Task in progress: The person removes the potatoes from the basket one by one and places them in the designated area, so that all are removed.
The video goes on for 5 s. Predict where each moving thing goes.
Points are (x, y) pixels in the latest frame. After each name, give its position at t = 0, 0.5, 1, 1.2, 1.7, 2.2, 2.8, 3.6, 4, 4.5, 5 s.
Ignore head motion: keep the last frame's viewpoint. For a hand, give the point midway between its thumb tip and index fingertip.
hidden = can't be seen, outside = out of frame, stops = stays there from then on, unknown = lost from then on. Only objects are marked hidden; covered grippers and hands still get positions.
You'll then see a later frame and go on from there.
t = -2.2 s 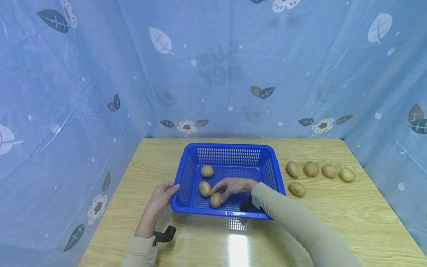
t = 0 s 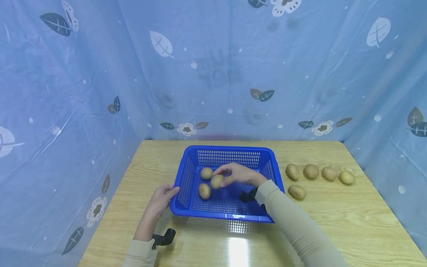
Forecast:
brown potato: (218, 182) (222, 170) (228, 159) (229, 157) (235, 151) (253, 151) (278, 150) (307, 157) (317, 170) (319, 183) (316, 189)
right hand: (218, 182) (221, 169) (228, 158) (229, 156) (236, 149) (254, 150) (281, 148) (310, 156) (320, 168) (322, 181) (320, 186)

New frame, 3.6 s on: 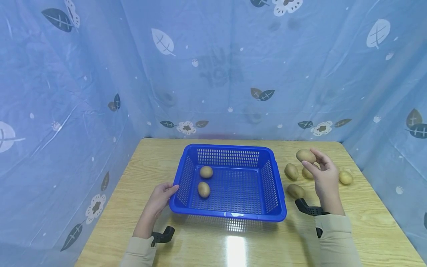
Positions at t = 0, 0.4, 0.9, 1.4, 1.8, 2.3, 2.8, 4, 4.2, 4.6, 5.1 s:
brown potato: (306, 156) (316, 169) (317, 182) (315, 188) stops
right hand: (310, 155) (319, 168) (320, 180) (319, 186) (318, 187) (317, 187) (318, 187) (324, 188) (326, 187) (327, 180) (327, 173)

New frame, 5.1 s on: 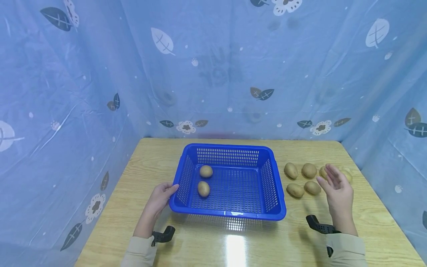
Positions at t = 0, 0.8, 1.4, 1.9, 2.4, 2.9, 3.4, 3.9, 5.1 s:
right hand: (326, 172) (304, 159) (282, 157) (270, 152) (254, 147) (241, 143) (230, 143) (217, 148) (206, 168)

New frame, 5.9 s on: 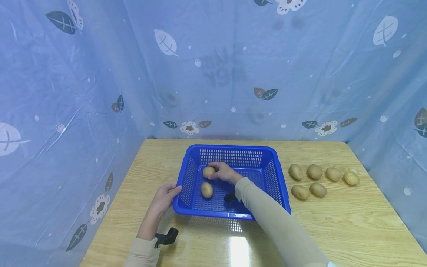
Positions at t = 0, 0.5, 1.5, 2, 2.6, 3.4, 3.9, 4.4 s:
round yellow-brown potato: (209, 173) (210, 172) (212, 165) (208, 159) (212, 149) (241, 142) (274, 142) (303, 152)
right hand: (208, 172) (208, 172) (210, 164) (207, 159) (211, 148) (242, 140) (275, 140) (305, 149)

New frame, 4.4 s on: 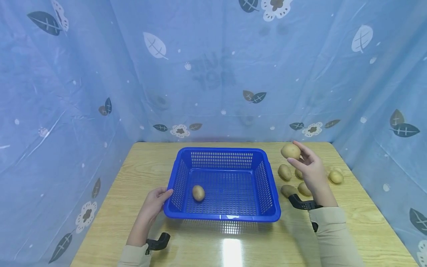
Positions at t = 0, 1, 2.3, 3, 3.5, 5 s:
round yellow-brown potato: (291, 152) (325, 179) (322, 188) stops
right hand: (293, 149) (330, 178) (328, 185) (335, 185) (328, 171) (265, 146)

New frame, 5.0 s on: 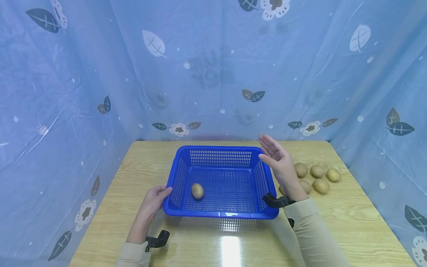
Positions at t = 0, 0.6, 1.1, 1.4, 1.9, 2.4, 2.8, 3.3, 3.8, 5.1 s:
oval brown potato: (197, 191) (197, 191) (197, 191) (197, 191) (197, 191) (197, 191) (197, 191) (197, 191) (201, 184) (209, 151)
right hand: (264, 145) (225, 149) (208, 157) (201, 165) (197, 180) (196, 188) (194, 191) (195, 194) (198, 185) (206, 151)

